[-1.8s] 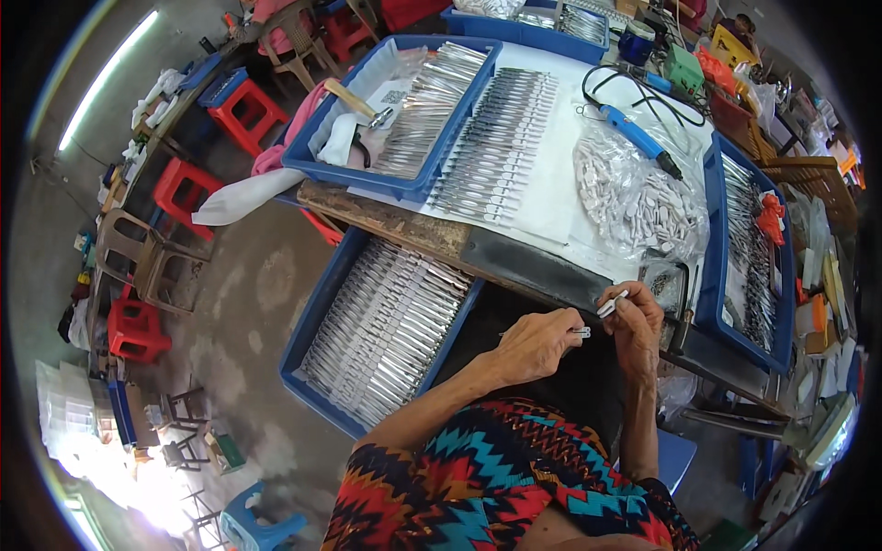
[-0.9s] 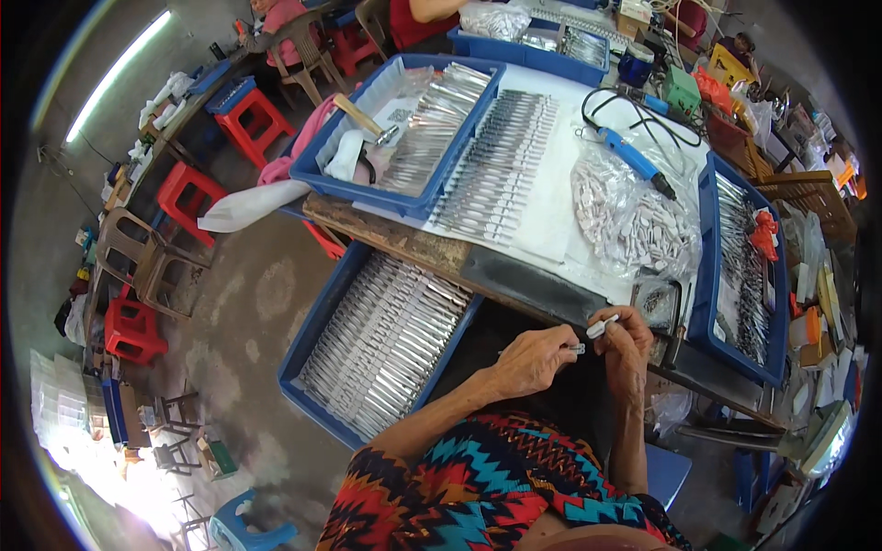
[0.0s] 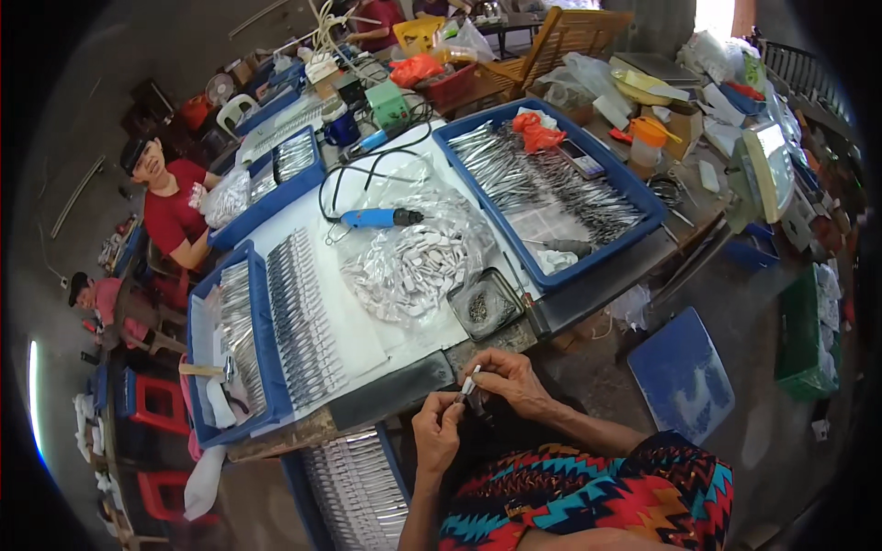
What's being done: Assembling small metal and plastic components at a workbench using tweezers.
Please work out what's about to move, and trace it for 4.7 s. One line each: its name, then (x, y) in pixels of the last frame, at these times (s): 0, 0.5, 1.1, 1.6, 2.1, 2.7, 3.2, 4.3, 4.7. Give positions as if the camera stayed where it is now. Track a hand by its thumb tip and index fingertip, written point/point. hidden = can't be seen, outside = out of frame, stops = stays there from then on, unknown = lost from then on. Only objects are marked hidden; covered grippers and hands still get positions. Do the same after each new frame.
white plastic tip piece: (470, 383) (469, 396) (637, 125) (576, 173) (456, 432) (458, 424) (453, 422) (460, 432) (457, 444)
metal tweezers: (456, 399) (459, 406) (462, 414) (459, 425) (442, 448) (452, 437) (450, 433) (453, 442) (449, 453)
left hand: (457, 405)/(459, 402) (460, 407)/(462, 407) (464, 417)/(466, 416) (459, 429)/(463, 428) (444, 452)/(447, 449) (454, 441)/(454, 439) (452, 437)/(454, 436) (455, 443)/(457, 442) (455, 452)/(453, 448)
right hand: (477, 377)/(468, 375) (475, 392)/(467, 389) (654, 126)/(645, 134) (591, 168)/(582, 169) (459, 425)/(454, 425) (463, 415)/(456, 415) (458, 411)/(450, 411) (462, 440)/(456, 428) (459, 452)/(455, 440)

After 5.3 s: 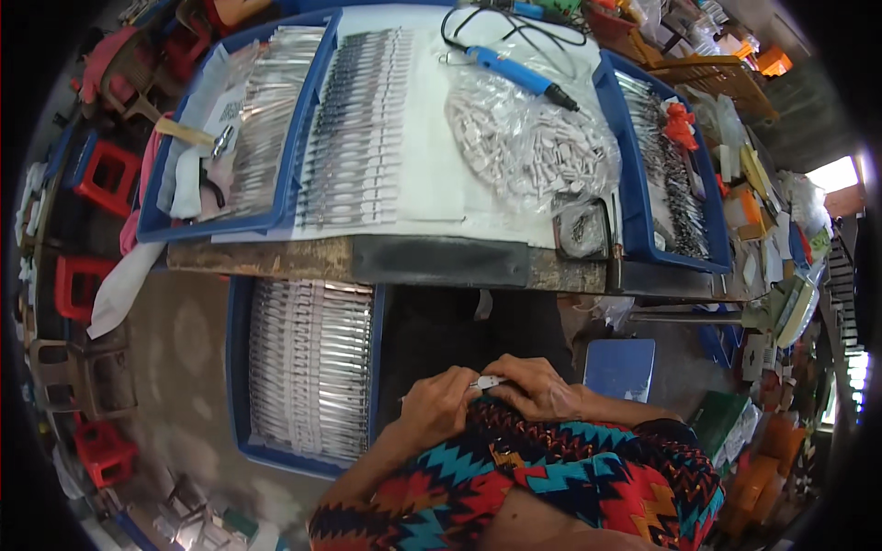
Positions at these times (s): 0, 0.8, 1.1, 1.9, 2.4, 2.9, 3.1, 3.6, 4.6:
white plastic tip piece: (487, 382) (500, 397) (504, 397) (510, 405) (515, 404) stops
metal tweezers: (470, 386) (487, 400) (491, 400) hidden hidden hidden hidden hidden hidden
left hand: (476, 391)/(474, 382) (486, 404)/(492, 393) (492, 404)/(493, 395) (494, 414)/(496, 404) (496, 412)/(503, 405) (499, 415)/(505, 406) (505, 412)/(507, 405) stops
right hand: (494, 391)/(489, 375) (509, 404)/(510, 396) (509, 406)/(513, 397) (515, 415)/(516, 404) (519, 414)/(517, 402) stops

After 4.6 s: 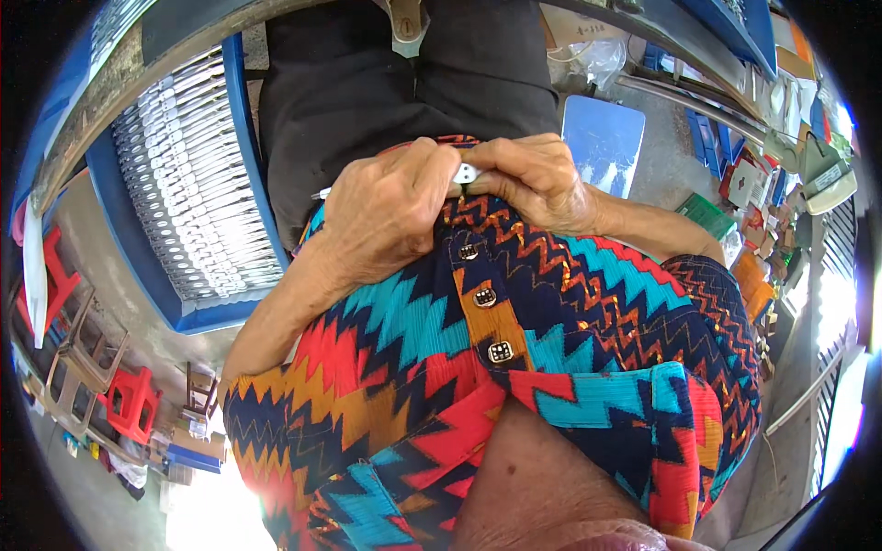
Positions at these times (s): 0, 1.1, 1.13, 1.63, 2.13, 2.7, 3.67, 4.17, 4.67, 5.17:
white plastic tip piece: (466, 174) (442, 62) (441, 54) (435, 3) outside outside outside outside outside outside
metal tweezers: hidden (403, 71) (402, 64) (377, 34) outside outside outside outside outside outside
left hand: (439, 184)/(438, 174) (422, 80)/(420, 61) (421, 73)/(417, 53) (422, 24)/(405, 15) outside outside outside outside outside outside
right hand: (471, 188)/(468, 166) outside outside outside outside outside outside outside outside outside

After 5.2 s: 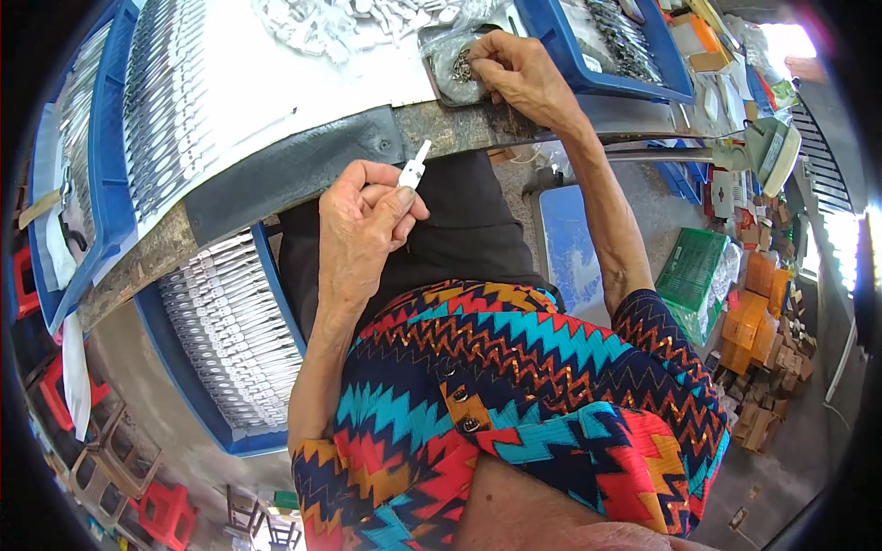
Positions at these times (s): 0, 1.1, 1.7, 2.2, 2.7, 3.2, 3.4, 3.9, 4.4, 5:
white plastic tip piece: (413, 168) (418, 168) (411, 163) (407, 168) (412, 170) (414, 171) (420, 177) (403, 212) (400, 222) (407, 229)
metal tweezers: (400, 193) (404, 194) (399, 188) (397, 190) (402, 192) (404, 193) (408, 198) (390, 232) (388, 240) hidden
left hand: (408, 186)/(405, 185) (411, 188)/(410, 183) (410, 182)/(406, 179) (404, 187)/(400, 187) (411, 188)/(406, 187) (411, 190)/(407, 187) (413, 197)/(409, 194) (397, 229)/(396, 227) (398, 238)/(393, 242) (404, 234)/(400, 243)
right hand: (474, 61)/(477, 65) (480, 62)/(477, 65) (472, 63)/(465, 57) (424, 169)/(423, 158) (418, 184)/(422, 176) (420, 185)/(428, 178) (422, 192)/(433, 175) (416, 204)/(414, 188) (402, 214)/(397, 215) (411, 216)/(404, 222)

